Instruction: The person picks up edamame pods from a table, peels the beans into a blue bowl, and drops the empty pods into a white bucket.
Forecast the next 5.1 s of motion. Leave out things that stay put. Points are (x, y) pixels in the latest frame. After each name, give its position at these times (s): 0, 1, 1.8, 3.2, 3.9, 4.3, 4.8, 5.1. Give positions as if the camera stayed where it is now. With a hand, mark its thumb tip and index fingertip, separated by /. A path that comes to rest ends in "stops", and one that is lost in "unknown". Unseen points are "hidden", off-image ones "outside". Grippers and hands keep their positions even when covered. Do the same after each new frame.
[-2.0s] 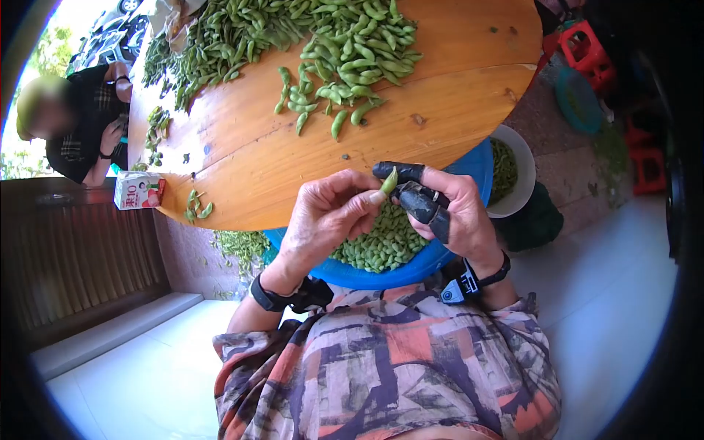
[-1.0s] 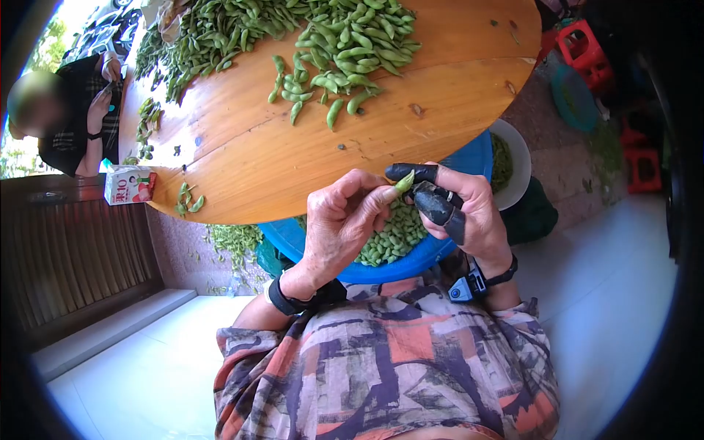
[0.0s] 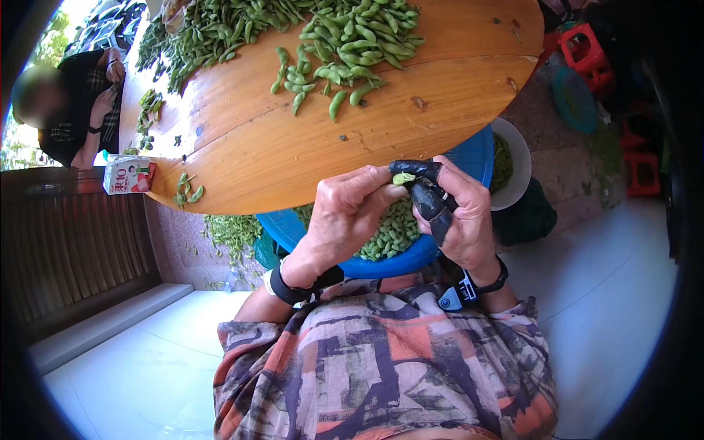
green edamame pod: (403, 179) (403, 176) (514, 176) hidden hidden hidden hidden hidden
green edamame pod: (337, 103) (337, 103) (337, 103) (391, 181) (391, 189) (393, 184) (384, 185) (399, 187)
left hand: (400, 192)/(396, 186) (395, 182)/(390, 192) (390, 236)/(405, 222) (378, 186)/(376, 182) (394, 190)/(383, 203) (377, 174)/(392, 190) (387, 180)/(402, 179) (388, 188)/(401, 184)
right hand: (424, 190)/(408, 177) (416, 188)/(406, 162) (532, 169)/(517, 160) (416, 199)/(397, 178) (414, 203)/(400, 178) (410, 194)/(400, 169) (412, 209)/(409, 177) (425, 201)/(404, 180)

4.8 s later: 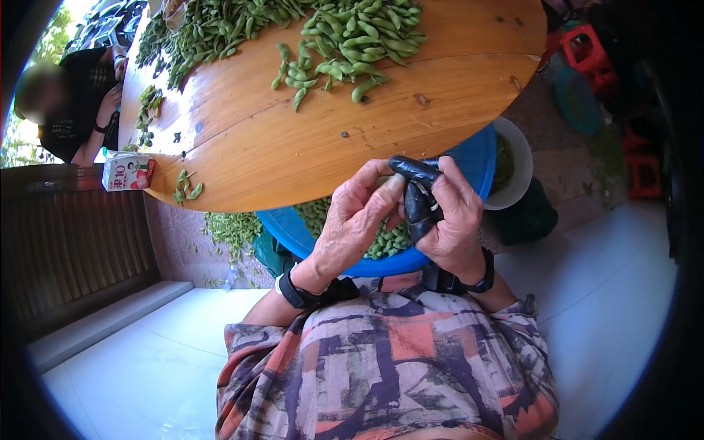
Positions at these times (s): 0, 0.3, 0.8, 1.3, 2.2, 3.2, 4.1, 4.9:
green edamame pod: (387, 180) (402, 183) (430, 193) hidden hidden hidden hidden hidden
green edamame pod: (299, 98) (299, 98) (299, 98) (299, 98) (386, 197) (388, 211) stops
left hand: (391, 175)/(406, 173) (392, 183)/(406, 179) (390, 216)/(402, 192) (343, 204)/(346, 196) (379, 205)/(381, 205) (384, 216)/(384, 225) (386, 217)/(388, 224) (379, 210)/(388, 224)
right hand: (416, 204)/(413, 172) (429, 196)/(408, 175) (458, 209)/(442, 185) (463, 216)/(457, 206) (420, 219)/(390, 195) (404, 221)/(399, 210) (405, 222)/(394, 200) (401, 225)/(398, 193)

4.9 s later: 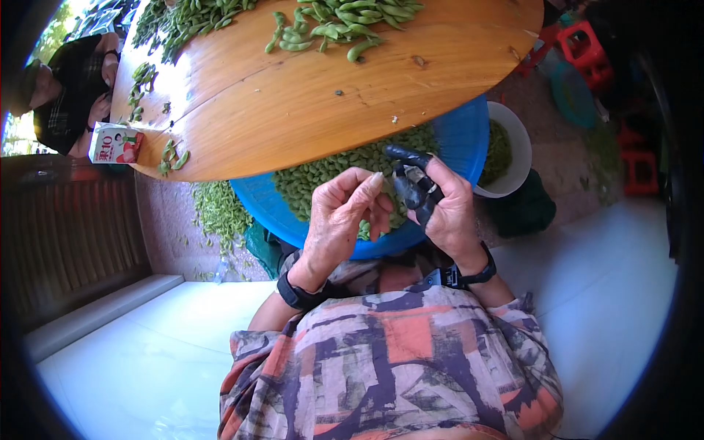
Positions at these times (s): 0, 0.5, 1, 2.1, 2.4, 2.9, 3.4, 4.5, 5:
green edamame pod: (387, 183) (379, 186) hidden (388, 199) (383, 212) (385, 203) (387, 194) hidden hidden
green edamame pod: (273, 42) (273, 42) (273, 42) (273, 42) (273, 42) (273, 42) (273, 42) (381, 166) (394, 186)
left hand: (375, 177)/(386, 194) (370, 179)/(376, 185) (384, 184)/(382, 179) (381, 204)/(378, 192) (371, 219)/(373, 204) (371, 216)/(380, 199) (371, 204)/(383, 190) (368, 174)/(372, 170) (382, 187)/(388, 185)
right hand: (400, 196)/(396, 160) (397, 192)/(389, 160) (400, 189)/(391, 162) (417, 174)/(390, 181) (406, 186)/(392, 193) (403, 206)/(383, 190) (405, 195)/(395, 177) (416, 182)/(395, 161) (417, 184)/(391, 181)

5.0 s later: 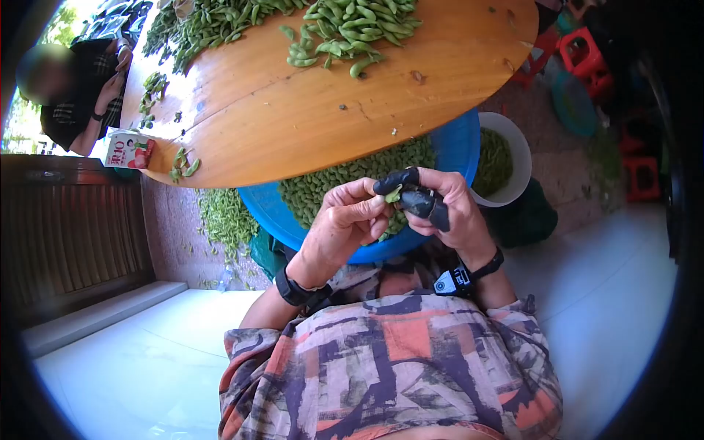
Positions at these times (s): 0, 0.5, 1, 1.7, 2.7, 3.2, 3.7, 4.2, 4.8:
green edamame pod: (393, 195) (392, 188) (384, 182) (402, 177) (391, 181) (507, 140) hidden hidden hidden
green edamame pod: (288, 32) (288, 32) (288, 32) (288, 32) (288, 32) (288, 32) (339, 93) (403, 188) (399, 199)
left hand: (382, 196)/(387, 194) (390, 191)/(387, 199) (385, 185)/(396, 177) (393, 189)/(391, 190) (390, 195)/(379, 201) (372, 215)/(381, 210) (288, 36)/(289, 32) (389, 199)/(385, 194) (390, 205)/(388, 205)
right hand: (414, 193)/(390, 191) (409, 207)/(394, 187) (412, 202)/(404, 180) (417, 192)/(399, 189) (411, 206)/(402, 191) (518, 174)/(514, 157) (518, 177)/(516, 157) (420, 193)/(405, 172) (419, 209)/(404, 199)

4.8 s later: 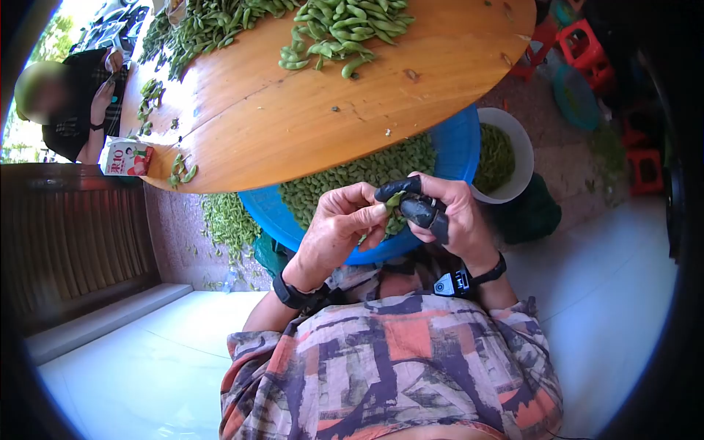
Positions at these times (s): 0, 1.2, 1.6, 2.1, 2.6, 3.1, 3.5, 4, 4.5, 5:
green edamame pod: (394, 199) (380, 188) (372, 178) (376, 183) (384, 178) (438, 182) hidden hidden hidden hidden
curved green edamame pod: (353, 65) (353, 65) (353, 65) (353, 65) (353, 65) (353, 65) (363, 81) (377, 103) (391, 128) (374, 120)
long green edamame pod: hidden hidden hidden hidden hidden hidden hidden hidden (369, 127) (358, 92)
left hand: (384, 206)/(382, 205) (375, 186)/(389, 199) (375, 180)/(385, 190) (376, 186)/(383, 195) (380, 196)/(387, 191) (380, 213)/(393, 202) (343, 74)/(343, 67) (349, 67)/(345, 64) (381, 141)/(384, 150) (360, 130)/(368, 145)
right hand: (414, 209)/(399, 200) (408, 211)/(397, 188) (398, 195)/(393, 177) (403, 195)/(389, 188) (399, 191)/(397, 176) (461, 175)/(444, 172) (535, 170)/(536, 146) (495, 169)/(491, 157) (428, 152)/(402, 159) (485, 165)/(406, 159)

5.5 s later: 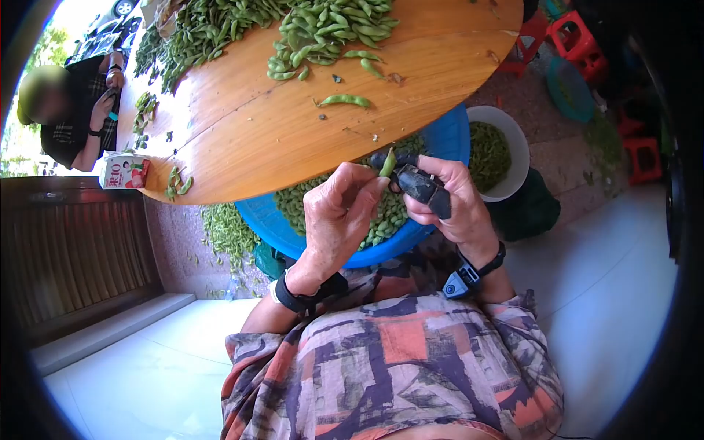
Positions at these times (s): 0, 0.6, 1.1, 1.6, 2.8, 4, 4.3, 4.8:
curved green edamame pod: (387, 165) (376, 199) (372, 190) (371, 174) (500, 138) hidden hidden hidden
long green edamame pod: (345, 100) (345, 100) (345, 100) (345, 100) (345, 100) (394, 187) (392, 196) hidden
left hand: (378, 182)/(375, 182) (386, 198)/(377, 189) (366, 191)/(383, 179) (373, 196)/(377, 182) (358, 190)/(373, 174) (384, 194)/(382, 188) (384, 192)/(388, 201) (387, 191)/(383, 198)
right hand: (412, 177)/(400, 188) (392, 210)/(387, 202) (393, 207)/(389, 195) (390, 199)/(384, 179) (517, 168)/(512, 145) (412, 202)/(398, 183) (415, 202)/(402, 197) (408, 196)/(399, 195)

